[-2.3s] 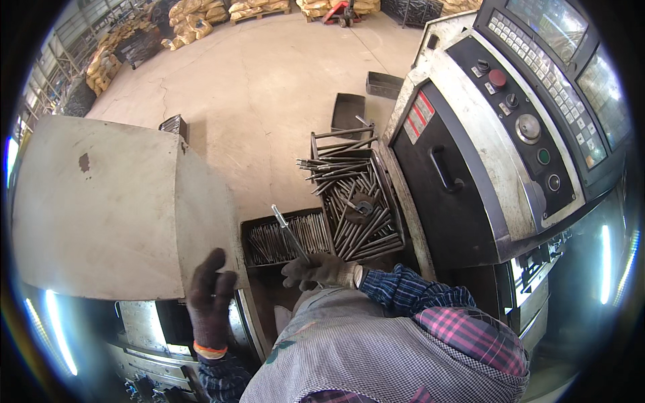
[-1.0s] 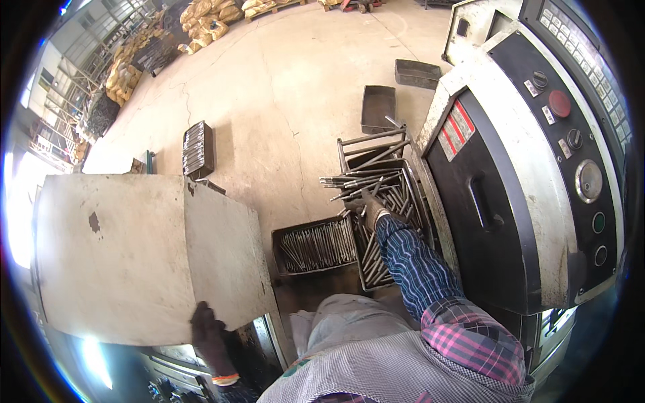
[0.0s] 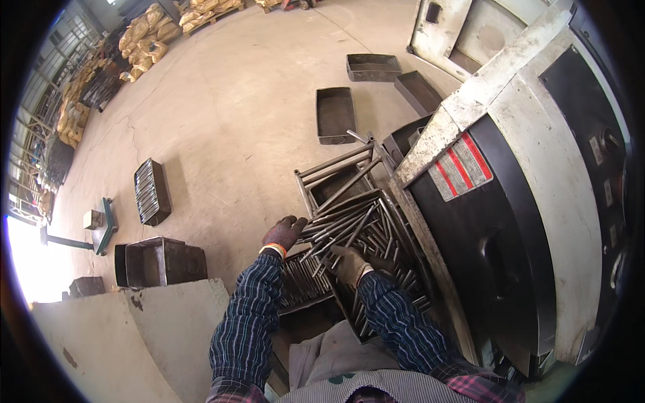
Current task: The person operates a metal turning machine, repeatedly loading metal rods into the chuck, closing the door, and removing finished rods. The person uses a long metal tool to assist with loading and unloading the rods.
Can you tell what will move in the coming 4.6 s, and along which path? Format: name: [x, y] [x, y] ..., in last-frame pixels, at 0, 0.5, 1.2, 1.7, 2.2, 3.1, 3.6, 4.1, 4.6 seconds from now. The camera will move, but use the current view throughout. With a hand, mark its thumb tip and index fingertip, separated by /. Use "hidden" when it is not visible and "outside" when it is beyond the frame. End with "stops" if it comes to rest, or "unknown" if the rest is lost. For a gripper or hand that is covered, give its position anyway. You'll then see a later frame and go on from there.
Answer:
bunch of machined steel rods: [337, 228] [341, 229] [344, 230] [343, 233] [342, 236] [339, 241] [340, 246] [340, 249] [355, 247]
left hand: [304, 220]/[296, 219] [316, 231]/[317, 225] [333, 215]/[322, 210] [334, 214]/[321, 217] [336, 221]/[319, 222] [341, 221]/[322, 230] [339, 217]/[325, 229] [363, 215]/[342, 230] [371, 219]/[361, 216]
right hand: [333, 252]/[329, 250] [338, 231]/[325, 235] [357, 217]/[333, 217] [354, 218]/[336, 220] [353, 222]/[333, 225] [352, 223]/[330, 225] [349, 226]/[335, 227] [363, 223]/[343, 223] [368, 215]/[357, 210]

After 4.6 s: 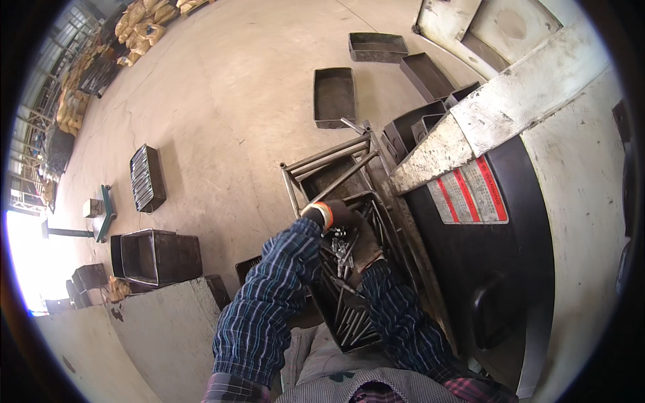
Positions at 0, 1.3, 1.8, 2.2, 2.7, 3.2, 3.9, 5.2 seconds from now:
bunch of machined steel rods: [342, 252] [300, 331] [284, 280] hidden hidden hidden hidden hidden
plain steel rod: hidden hidden hidden hidden hidden [552, 366] [541, 356] outside
left hand: [360, 223]/[351, 217] [300, 342]/[294, 344] [301, 330]/[293, 323] [297, 350]/[291, 343] [361, 352]/[351, 330] outside/[523, 398] unknown
right hand: [356, 219]/[344, 212] [296, 336]/[295, 338] [297, 306]/[308, 295] [302, 336]/[308, 322] [378, 388]/[373, 370] [545, 359]/[550, 354] [520, 359]/[531, 353] outside

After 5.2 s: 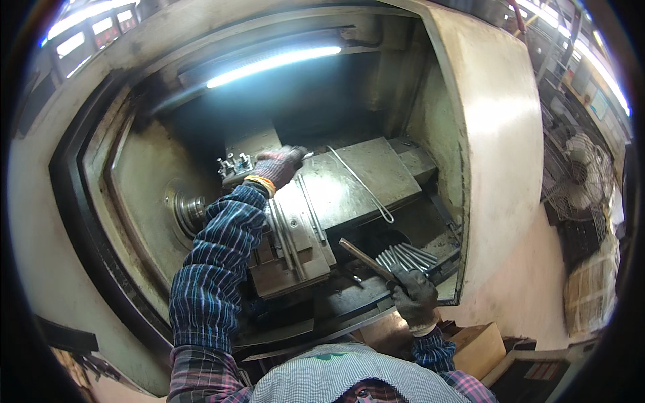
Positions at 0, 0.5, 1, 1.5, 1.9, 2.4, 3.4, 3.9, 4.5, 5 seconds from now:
plain steel rod: [373, 265] [270, 199] [225, 200] [235, 196] [204, 203] [208, 207] hidden hidden hidden hidden
steel rod with shiny machined end: [293, 159] [186, 324] outside [134, 398] [125, 383] [120, 359] outside hidden outside outside
left hand: [300, 161]/[299, 155] [168, 325]/[152, 302] outside [108, 379]/[100, 375] [106, 376]/[97, 368] [119, 369]/[105, 365] unknown
right hand: [395, 285]/[396, 267] [302, 208]/[296, 196] [251, 195]/[247, 187] [270, 184]/[275, 181] [213, 218]/[212, 202] [215, 220]/[208, 187] [163, 331]/[136, 313] outside outside outside

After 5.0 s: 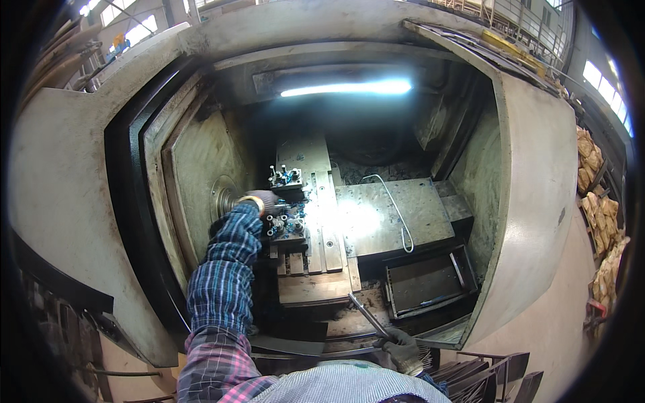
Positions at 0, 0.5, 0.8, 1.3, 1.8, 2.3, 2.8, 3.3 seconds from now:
steel rod with shiny machined end: [371, 318] [383, 314] [381, 304] [381, 298] [376, 268] [316, 207] [268, 208] [264, 208]
machined steel rod: [252, 201] [328, 215] [326, 219] [327, 226] [336, 227] [321, 226] stops
left hand: [272, 212]/[273, 206] [351, 221]/[345, 209] [345, 222]/[343, 213] [353, 232]/[351, 221] [336, 230]/[334, 221] [281, 263]/[265, 237] [111, 340]/[94, 335] [113, 345]/[96, 334]
right hand: [383, 344]/[379, 335] [390, 339]/[390, 332] [392, 330]/[391, 323] [389, 325]/[391, 317] [381, 296]/[382, 293] [339, 226]/[343, 224] [286, 210]/[290, 204] [283, 210]/[285, 204]

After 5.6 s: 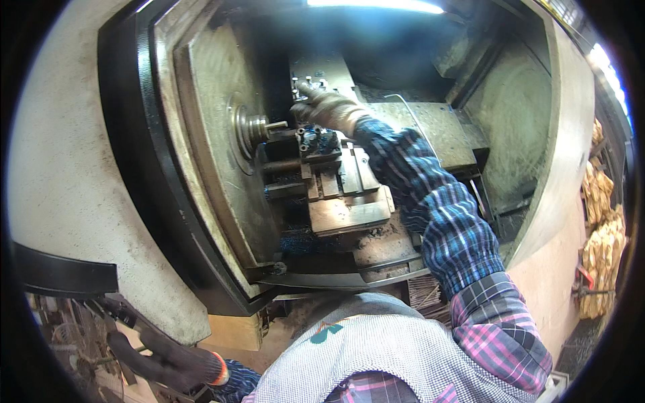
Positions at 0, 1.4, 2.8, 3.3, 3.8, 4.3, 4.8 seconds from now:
left hand: [144, 329]/[121, 322] [545, 234]/[561, 222] [542, 211]/[552, 202] [545, 215]/[555, 206] [545, 214]/[553, 203] [544, 210]/[550, 196] [541, 205]/[550, 195]
right hand: [306, 110]/[309, 89] [438, 351]/[439, 349] [423, 354]/[427, 356] [423, 355]/[427, 357] [416, 351]/[423, 355] [423, 351]/[424, 356] [434, 358]/[437, 359]

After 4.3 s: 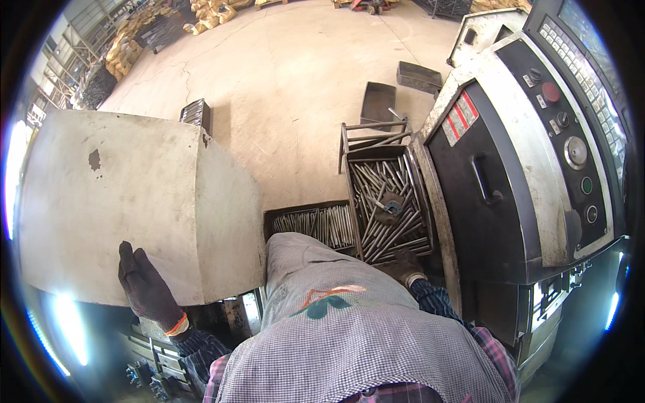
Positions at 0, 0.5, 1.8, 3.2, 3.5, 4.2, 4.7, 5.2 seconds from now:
dull steel rod: hidden hidden [364, 249] [486, 325] [558, 352] [558, 357] [549, 338] [529, 328]
left hand: [138, 253]/[124, 244] [137, 255]/[123, 245] [138, 255]/[127, 245] [422, 273]/[418, 244] [384, 202]/[397, 189] [568, 273]/[594, 253] [562, 318]/[583, 306] [548, 333]/[567, 320]
right hand: [384, 265]/[395, 254] [395, 251]/[401, 240] [364, 247]/[365, 245] [491, 333]/[498, 324] [564, 360]/[570, 344] [563, 354]/[569, 347] [542, 349]/[544, 342] [518, 342]/[514, 336]

